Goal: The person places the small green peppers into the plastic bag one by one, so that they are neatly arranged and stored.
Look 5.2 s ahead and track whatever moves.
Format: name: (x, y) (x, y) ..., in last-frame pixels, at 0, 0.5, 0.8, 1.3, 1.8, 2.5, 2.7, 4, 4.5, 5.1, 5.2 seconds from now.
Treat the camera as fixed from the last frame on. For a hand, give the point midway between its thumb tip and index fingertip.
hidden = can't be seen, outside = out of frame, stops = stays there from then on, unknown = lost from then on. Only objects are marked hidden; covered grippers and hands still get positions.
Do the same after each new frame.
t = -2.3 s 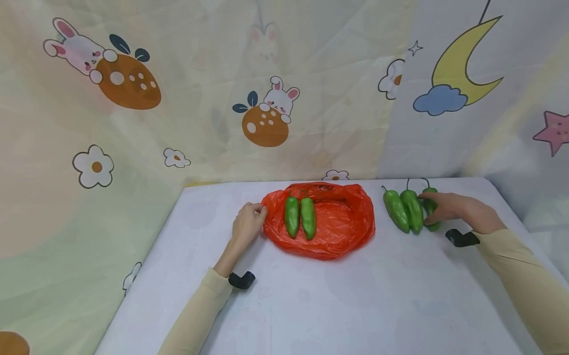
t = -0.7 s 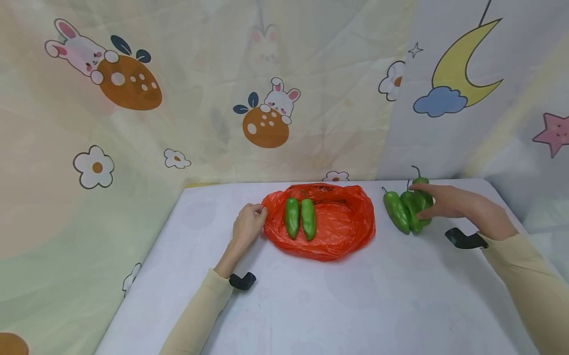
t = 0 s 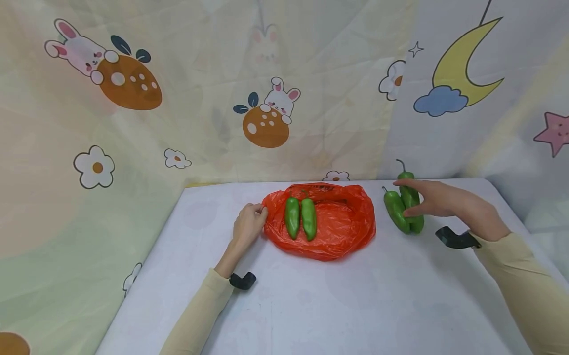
small green pepper: (409, 195) (395, 190) (384, 190) (365, 196) (347, 204) (330, 211) (327, 211) (321, 216) stops
right hand: (402, 201) (387, 197) (376, 198) (357, 203) (340, 209) (324, 216) (321, 216) (315, 213) stops

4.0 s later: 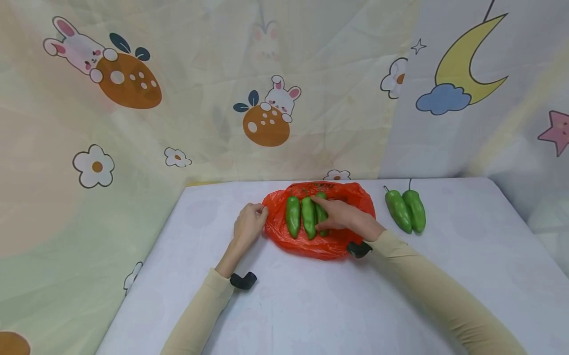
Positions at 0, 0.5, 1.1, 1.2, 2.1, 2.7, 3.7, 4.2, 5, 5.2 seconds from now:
right hand: (315, 213) (316, 211) (319, 211) (319, 211) (323, 209) (343, 203) (391, 201) (409, 207) (411, 214) (412, 214)

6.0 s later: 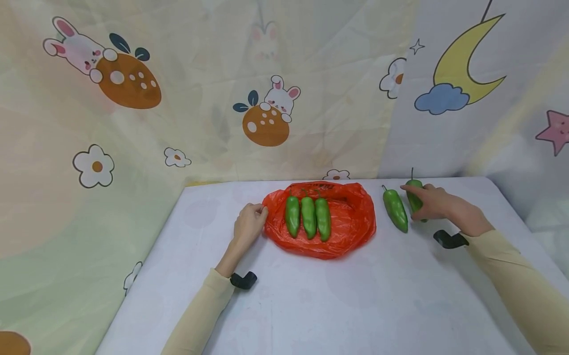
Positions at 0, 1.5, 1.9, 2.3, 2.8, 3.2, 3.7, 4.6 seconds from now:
small green pepper: (416, 199) (393, 187) (379, 186) (363, 187) (345, 195) (336, 203) (338, 209) (336, 212)
right hand: (412, 204) (386, 193) (372, 193) (356, 195) (338, 200) (329, 205) (331, 212) (330, 215)

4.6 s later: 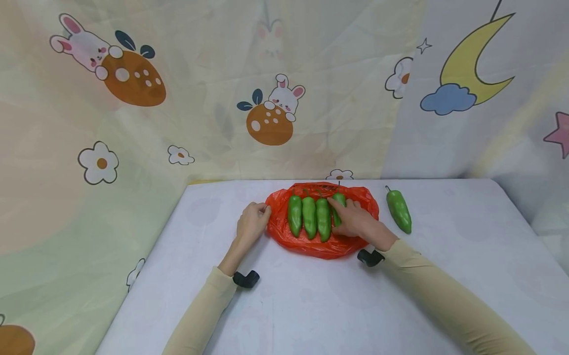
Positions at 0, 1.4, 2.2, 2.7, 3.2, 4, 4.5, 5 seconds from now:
right hand: (333, 215) (331, 202) (371, 195) (392, 203) (394, 211) (393, 208) (394, 207) (390, 201)

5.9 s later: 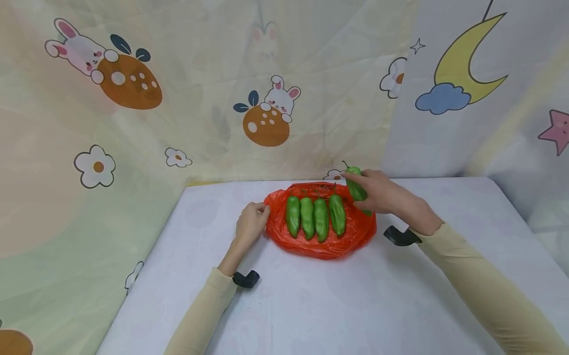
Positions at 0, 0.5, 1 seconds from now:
small green pepper: (358, 190) (335, 204) (333, 208)
right hand: (351, 191) (331, 205) (328, 209)

